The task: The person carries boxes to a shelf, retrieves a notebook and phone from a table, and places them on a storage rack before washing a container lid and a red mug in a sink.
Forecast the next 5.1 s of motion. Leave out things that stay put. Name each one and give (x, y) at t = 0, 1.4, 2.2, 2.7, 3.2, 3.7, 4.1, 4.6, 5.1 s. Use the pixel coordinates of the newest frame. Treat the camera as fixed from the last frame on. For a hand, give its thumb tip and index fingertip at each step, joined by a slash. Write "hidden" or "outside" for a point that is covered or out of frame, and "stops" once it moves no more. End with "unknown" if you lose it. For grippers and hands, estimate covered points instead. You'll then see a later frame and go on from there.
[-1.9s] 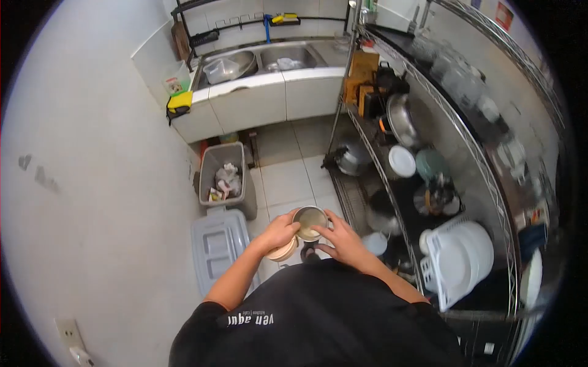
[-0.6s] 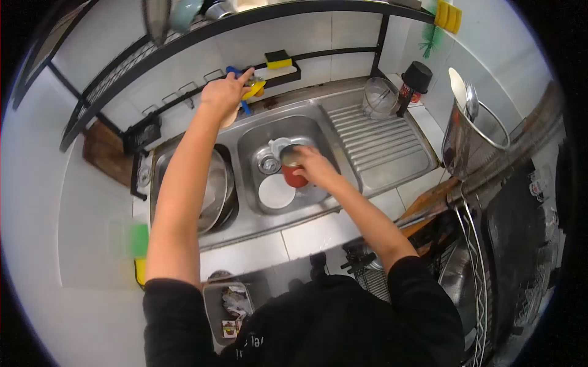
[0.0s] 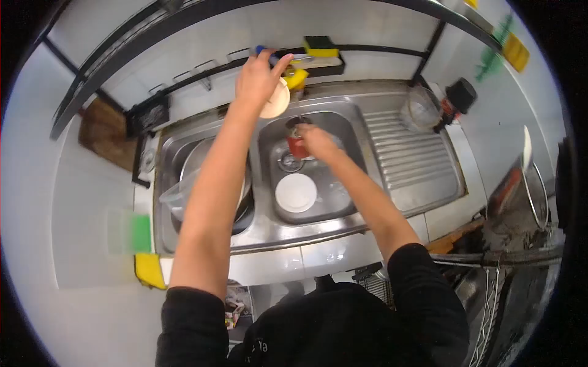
red steel-lined mug: (299, 139) (327, 163) (319, 168) (299, 125) (328, 172) stops
round cream lid: (273, 97) (305, 113) (280, 157) (260, 159) (311, 91) (266, 112) (266, 176) (172, 265) (142, 285)
yellow and green sponge: (321, 46) (321, 46) (321, 46) (321, 46) (321, 46) (322, 45) (313, 39) (301, 136) (112, 234)
left hand: (288, 56)/(272, 59) (295, 103)/(295, 102) (271, 136)/(278, 141) (253, 133)/(261, 134) (328, 70)/(308, 51) (289, 91)/(288, 73) (249, 152)/(267, 151) (155, 257)/(167, 248) (128, 278)/(133, 273)
right hand: (299, 138)/(300, 127) (323, 138)/(323, 138) (318, 173)/(317, 166) (313, 113)/(303, 116) (316, 179)/(326, 176) (326, 65)/(324, 58) (302, 41)/(310, 29) (267, 154)/(251, 157) (96, 254)/(94, 246)

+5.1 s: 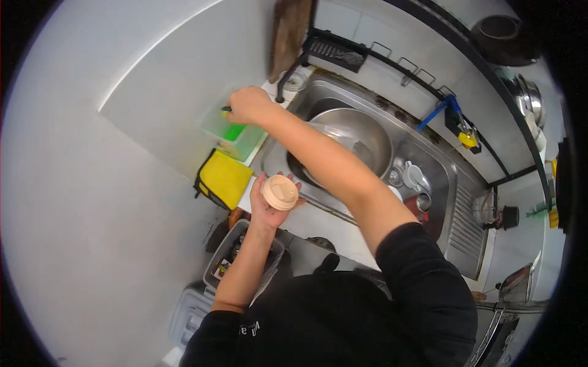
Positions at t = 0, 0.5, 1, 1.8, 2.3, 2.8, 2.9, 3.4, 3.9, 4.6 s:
round cream lid: (280, 192) (257, 170) (431, 182) (454, 202) (445, 196) (449, 192) (447, 195) (454, 201) (462, 210) (455, 213)
yellow and green sponge: (227, 112) (259, 116) (434, 186) (461, 205) (451, 197) (459, 200) (449, 202) (456, 199) (460, 203) (454, 211)
left hand: (263, 172)/(281, 172) (243, 148)/(264, 146) (428, 164)/(432, 169) (451, 181)/(452, 187) (440, 185)/(444, 190) (443, 181)/(445, 184) (446, 190)/(445, 190) (451, 207)/(450, 201) (457, 197)/(451, 187) (458, 198)/(456, 199)
right hand: (239, 113)/(237, 104) (263, 117)/(264, 109) (431, 191)/(429, 187) (458, 212)/(463, 202) (449, 200)/(448, 191) (454, 203)/(458, 193) (455, 204)/(458, 195) (462, 203)/(459, 194) (465, 205)/(456, 196) (452, 218)/(453, 214)

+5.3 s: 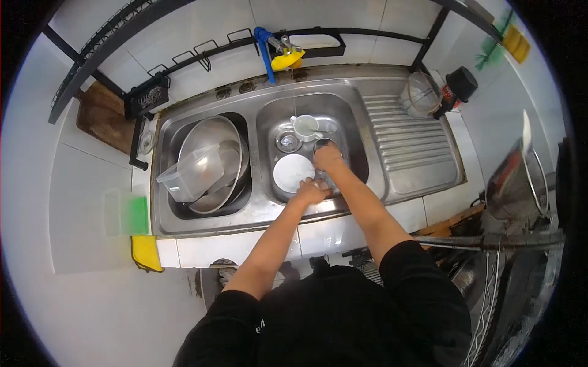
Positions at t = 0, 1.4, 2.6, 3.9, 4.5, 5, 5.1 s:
red steel-lined mug: (324, 150) (273, 166) (256, 188) (268, 176) (286, 172) (281, 163) (281, 162)
round cream lid: (321, 187) (328, 172) stops
yellow and green sponge: hidden hidden (262, 153) (276, 152) (299, 188) (305, 184) (307, 183)
left hand: (331, 190)/(323, 179) (260, 146)/(269, 149) (218, 156)/(245, 168) (256, 161)/(266, 149) (256, 170)/(273, 165) (251, 163)/(261, 152) (240, 164)/(244, 144)
right hand: (317, 159)/(322, 155) (263, 182)/(265, 165) (256, 174)/(255, 157) (282, 150)/(275, 134) (298, 156)/(282, 162) (306, 156)/(290, 158) (306, 154)/(290, 157)

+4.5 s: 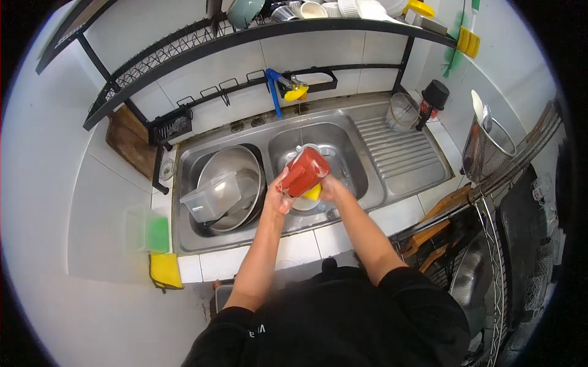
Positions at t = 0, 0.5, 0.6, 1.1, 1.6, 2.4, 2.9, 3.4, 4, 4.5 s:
red steel-lined mug: (304, 172) (298, 167) (298, 168) (297, 186) (304, 175) (310, 184) (323, 163) (297, 178) (322, 156) (320, 157)
yellow and green sponge: (312, 192) (317, 189) (319, 187) (299, 210) (301, 202) (305, 191) (311, 177) (301, 65) (311, 71) (311, 71)
left hand: (284, 167)/(295, 164) (278, 166)/(283, 160) (272, 163)/(271, 153) (288, 165)/(293, 171) (288, 162)/(295, 167) (299, 172)/(311, 185) (304, 153)/(319, 158) (288, 171)/(283, 179) (317, 167)/(321, 162) (313, 158)/(311, 152)
right hand: (312, 160)/(299, 167) (317, 161)/(304, 166) (317, 159)/(304, 163) (294, 199)/(291, 182) (295, 197)/(294, 180) (317, 196)/(315, 186) (323, 168)/(323, 159) (298, 66)/(304, 59) (308, 73)/(308, 71) (299, 110)/(294, 116)

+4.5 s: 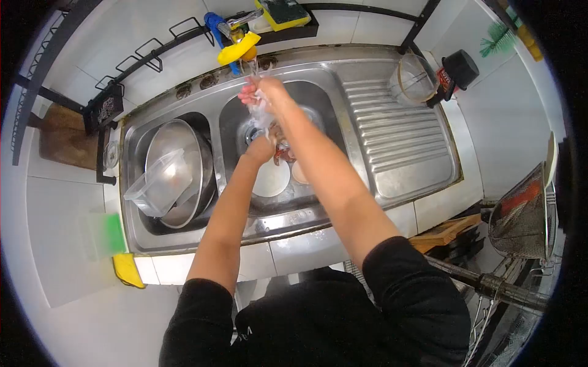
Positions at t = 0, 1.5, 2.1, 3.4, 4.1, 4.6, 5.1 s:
red steel-lined mug: (282, 147) (280, 142) (280, 142) (280, 142) (280, 142) (277, 141) (243, 111)
round cream lid: (300, 172) (265, 93) (264, 91) (262, 91) (244, 106) (272, 93) (218, 103)
left hand: (275, 141)/(274, 131) (250, 75)/(251, 75) (239, 72)/(262, 74) (228, 70)/(251, 72) (229, 96)/(238, 92) (259, 78)/(256, 83) (186, 96)/(199, 92)
right hand: (252, 73)/(244, 82) (264, 73)/(260, 80) (264, 89)/(262, 83) (259, 69)/(261, 78) (242, 82)/(247, 83) (263, 142)/(272, 143) (246, 119)/(251, 111)

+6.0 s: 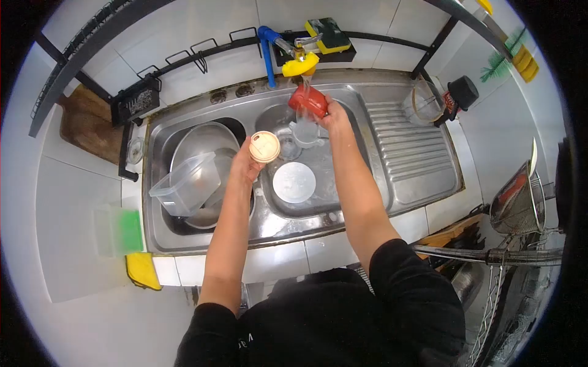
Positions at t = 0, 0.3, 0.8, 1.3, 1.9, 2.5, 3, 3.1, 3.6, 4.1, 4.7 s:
red steel-lined mug: (309, 102) (315, 106) (311, 106) (303, 106) (300, 106) (331, 128) (346, 127) (346, 137) (318, 129) (313, 122) (303, 108)
round cream lid: (264, 147) (276, 144) (278, 147) (280, 143) (286, 133) (300, 158) (308, 160) (307, 145) (312, 111) (307, 102) (282, 137)
left hand: (248, 133)/(260, 133) (261, 131)/(272, 132) (262, 131)/(263, 127) (278, 105)/(273, 108) (292, 103)/(286, 102) (303, 126)/(311, 143) (310, 141)/(309, 142) (303, 127)/(305, 132) (302, 96)/(302, 101) (314, 115)/(308, 95) (272, 118)/(275, 121)
right hand: (325, 91)/(312, 91) (323, 91)/(314, 94) (310, 121)/(314, 115) (306, 122)/(309, 117) (301, 113)/(303, 111) (317, 114)/(330, 108) (320, 136)/(329, 127) (325, 124)/(340, 123) (320, 93)/(312, 98) (317, 87)/(307, 91) (311, 99)/(318, 92)

